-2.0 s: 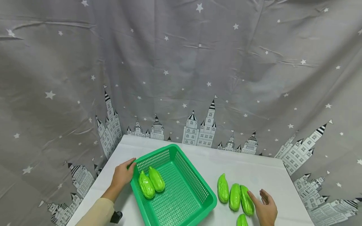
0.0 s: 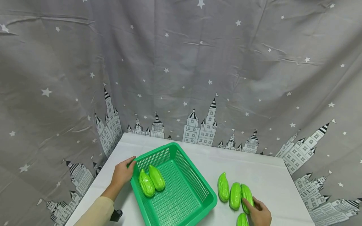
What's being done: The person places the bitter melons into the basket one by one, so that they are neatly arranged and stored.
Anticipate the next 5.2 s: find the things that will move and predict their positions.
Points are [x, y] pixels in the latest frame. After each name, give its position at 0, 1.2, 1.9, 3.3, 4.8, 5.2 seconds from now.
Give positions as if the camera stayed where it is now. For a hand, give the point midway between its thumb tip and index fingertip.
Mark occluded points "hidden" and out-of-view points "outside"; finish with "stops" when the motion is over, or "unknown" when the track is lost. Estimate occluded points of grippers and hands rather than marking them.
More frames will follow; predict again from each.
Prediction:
green bitter melon: [247, 198] [258, 185] [252, 173] [215, 158] [181, 154] [175, 156]
right hand: [241, 197] [252, 184] [247, 172] [209, 156] [176, 153] [170, 155]

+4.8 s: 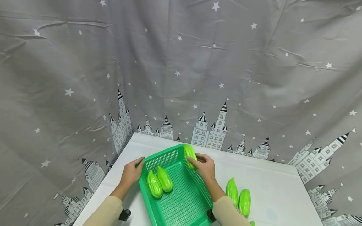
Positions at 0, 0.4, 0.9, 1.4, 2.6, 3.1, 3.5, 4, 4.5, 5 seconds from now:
green bitter melon: [190, 157] [184, 158] [179, 162] [176, 166] [174, 177] stops
right hand: [185, 156] [179, 157] [174, 160] [171, 165] [169, 177] [169, 166] [171, 162] [180, 156] [197, 154] [210, 160]

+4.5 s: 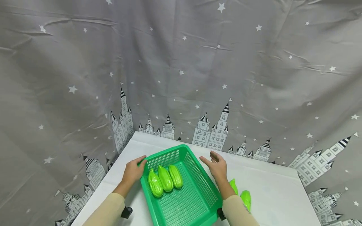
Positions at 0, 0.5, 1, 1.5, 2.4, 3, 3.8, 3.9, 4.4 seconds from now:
right hand: [199, 154] [211, 160] [223, 168] [233, 177] [244, 193] [242, 197] [238, 199] stops

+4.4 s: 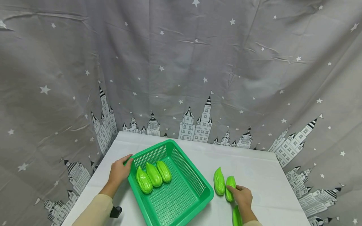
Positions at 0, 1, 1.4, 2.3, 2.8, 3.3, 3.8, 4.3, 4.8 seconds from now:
green bitter melon: [230, 189] [235, 178] [233, 173] [215, 157] [201, 152] [186, 150] [176, 152] [170, 157] [170, 163]
right hand: [225, 186] [229, 175] [228, 171] [209, 155] [196, 150] [181, 149] [172, 151] [165, 157] [165, 163]

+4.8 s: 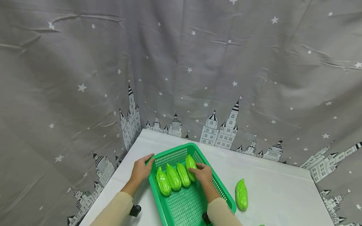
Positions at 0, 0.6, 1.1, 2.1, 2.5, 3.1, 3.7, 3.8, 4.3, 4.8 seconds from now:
right hand: [185, 166] [186, 168] [184, 167] [184, 156] [191, 152] [210, 151] [227, 162] [230, 164] [235, 177] [236, 187]

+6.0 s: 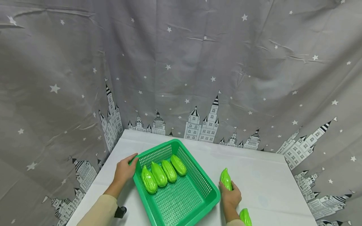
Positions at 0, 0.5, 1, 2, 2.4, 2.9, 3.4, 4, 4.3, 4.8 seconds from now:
green bitter melon: [226, 181] [230, 173] [235, 158] [216, 149] [200, 150] [176, 157] [161, 175] [158, 193] [158, 200] [156, 201]
right hand: [221, 182] [224, 174] [228, 158] [209, 148] [194, 149] [172, 158] [158, 176] [156, 195] [156, 201] [154, 204]

